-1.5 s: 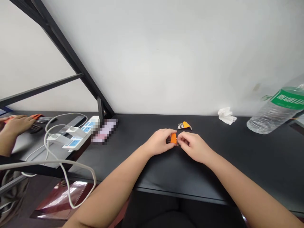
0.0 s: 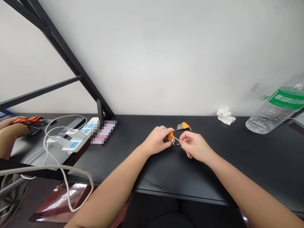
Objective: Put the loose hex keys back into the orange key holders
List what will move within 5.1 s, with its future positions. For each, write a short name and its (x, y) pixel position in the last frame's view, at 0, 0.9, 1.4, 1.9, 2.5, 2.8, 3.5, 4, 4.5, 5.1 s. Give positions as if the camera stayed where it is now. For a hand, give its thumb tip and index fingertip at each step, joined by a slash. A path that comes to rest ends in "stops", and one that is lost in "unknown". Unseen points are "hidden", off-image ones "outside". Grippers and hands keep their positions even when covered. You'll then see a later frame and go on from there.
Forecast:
orange hex key holder: (171, 136) (173, 137) (171, 135) (168, 132) (171, 134) (172, 135) (173, 137) (175, 139) (176, 140) (170, 133)
silver hex key: hidden hidden hidden (181, 146) (178, 139) (177, 138) (178, 138) (178, 141) (178, 141) hidden
left hand: (170, 141)/(175, 131) (173, 143)/(176, 133) (171, 140)/(175, 130) (168, 138)/(171, 127) (169, 141)/(174, 130) (172, 142)/(176, 132) (172, 144)/(177, 134) (175, 146)/(180, 136) (174, 147)/(180, 137) (170, 139)/(175, 129)
right hand: (182, 145)/(182, 145) (179, 137)/(178, 137) (180, 142)/(182, 144) (188, 147)/(188, 151) (184, 146)/(184, 147) (182, 145)/(181, 145) (180, 136)/(181, 140) (178, 139)/(179, 144) (180, 139)/(178, 143) (190, 152)/(190, 155)

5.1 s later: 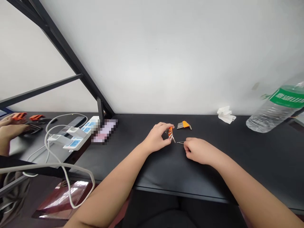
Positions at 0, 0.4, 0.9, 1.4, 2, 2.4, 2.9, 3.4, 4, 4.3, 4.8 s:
orange hex key holder: (171, 132) (171, 132) (171, 133) (173, 134) (173, 136) (173, 136) (173, 136) (175, 137) stops
thin silver hex key: (181, 143) (181, 142) (184, 147) (178, 134) stops
left hand: (170, 138)/(175, 127) (170, 138)/(176, 128) (170, 139)/(177, 128) (172, 141)/(178, 130) (172, 142)/(179, 132) (172, 142)/(179, 132) (171, 143)/(178, 132) (174, 144)/(179, 133) (173, 143)/(179, 133) (176, 145)/(181, 136) (176, 145)/(182, 136)
right hand: (190, 151)/(190, 154) (191, 148)/(190, 151) (192, 150)/(192, 152) (184, 140)/(184, 142) (182, 140)/(183, 141) (182, 140)/(183, 140) (182, 139)/(184, 140) (178, 139)/(178, 138) (181, 137)/(181, 144) (178, 138)/(179, 142) (178, 137)/(178, 139)

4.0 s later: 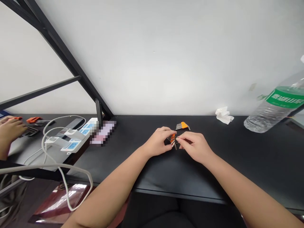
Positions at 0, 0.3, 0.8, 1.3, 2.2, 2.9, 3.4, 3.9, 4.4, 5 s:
small silver hex key: hidden hidden hidden hidden (182, 143) (177, 137) (177, 135) stops
right hand: (179, 139)/(179, 145) (177, 139)/(177, 143) (177, 139)/(177, 140) (180, 139)/(175, 142) (189, 148)/(190, 150) (181, 145)/(178, 142) (182, 142)/(180, 137) (181, 141)/(180, 138) stops

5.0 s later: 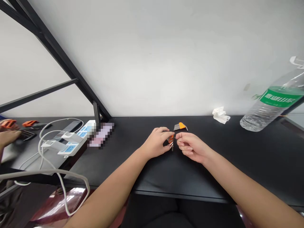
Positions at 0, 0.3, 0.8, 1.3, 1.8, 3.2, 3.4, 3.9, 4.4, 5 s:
orange hex key holder: (171, 139) (172, 141) (172, 141) (173, 143) (174, 144) (175, 140) (173, 141) (165, 140) (160, 133) (159, 129)
orange hex key holder: (182, 125) (182, 125) (182, 125) (182, 125) (182, 125) (182, 125) (182, 125) (182, 125) (179, 129) (172, 139)
bunch of silver hex keys: (177, 127) (177, 127) (177, 127) (177, 127) (177, 127) (177, 127) (177, 127) (177, 127) (174, 129) (167, 140)
left hand: (169, 144)/(175, 135) (170, 145)/(176, 136) (172, 146)/(177, 138) (172, 146)/(178, 137) (173, 148)/(180, 138) (174, 143)/(179, 134) (174, 144)/(179, 133) (166, 143)/(171, 134) (159, 135)/(163, 126) (171, 143)/(171, 136)
right hand: (178, 141)/(178, 138) (175, 137)/(178, 139) (173, 140)/(174, 139) (173, 139)/(179, 139) (173, 139)/(179, 140) (171, 146)/(174, 143) (172, 146)/(175, 145) (183, 136)/(184, 138) (183, 134)/(183, 132) (176, 142)/(178, 144)

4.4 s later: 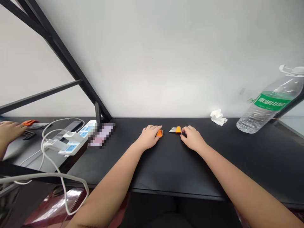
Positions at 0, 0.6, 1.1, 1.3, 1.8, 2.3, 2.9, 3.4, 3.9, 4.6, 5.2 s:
orange hex key holder: (179, 130) (172, 139) (170, 139) (171, 139) (170, 139) (172, 141) (173, 139) (171, 139) (171, 139) (167, 139) (167, 140)
bunch of silver hex keys: (173, 130) (167, 140) (172, 139) (173, 139) (174, 139) (176, 139) (178, 137) (178, 136) (179, 137) (183, 139) (184, 139)
large silver hex key: hidden hidden hidden hidden hidden hidden hidden hidden hidden (184, 142) (189, 148)
left hand: (159, 136)/(162, 127) (171, 144)/(171, 137) (172, 145)/(171, 142) (173, 145)/(169, 144) (173, 145)/(171, 143) (174, 147)/(174, 144) (176, 144)/(174, 142) (174, 145)/(172, 143) (175, 145)/(170, 143) (171, 145)/(162, 143) (170, 145)/(161, 143)
right hand: (182, 135)/(182, 134) (176, 143)/(178, 144) (175, 142)/(175, 142) (175, 140)/(175, 142) (176, 140)/(175, 142) (177, 141)/(174, 141) (180, 137)/(178, 139) (184, 137)/(181, 140) (185, 137)/(183, 140) (190, 138)/(192, 140) (191, 143)/(195, 141)

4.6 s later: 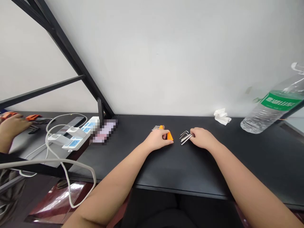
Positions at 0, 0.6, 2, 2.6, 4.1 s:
large silver hex key: (186, 141) (191, 146) hidden hidden hidden
left hand: (173, 142)/(164, 140) (173, 143)/(164, 140) (172, 145)/(169, 141) (173, 145)/(171, 140) (171, 144)/(167, 141)
right hand: (193, 137)/(194, 139) (193, 141)/(197, 140) (191, 139)/(187, 136) (191, 141)/(186, 141) (190, 139)/(186, 139)

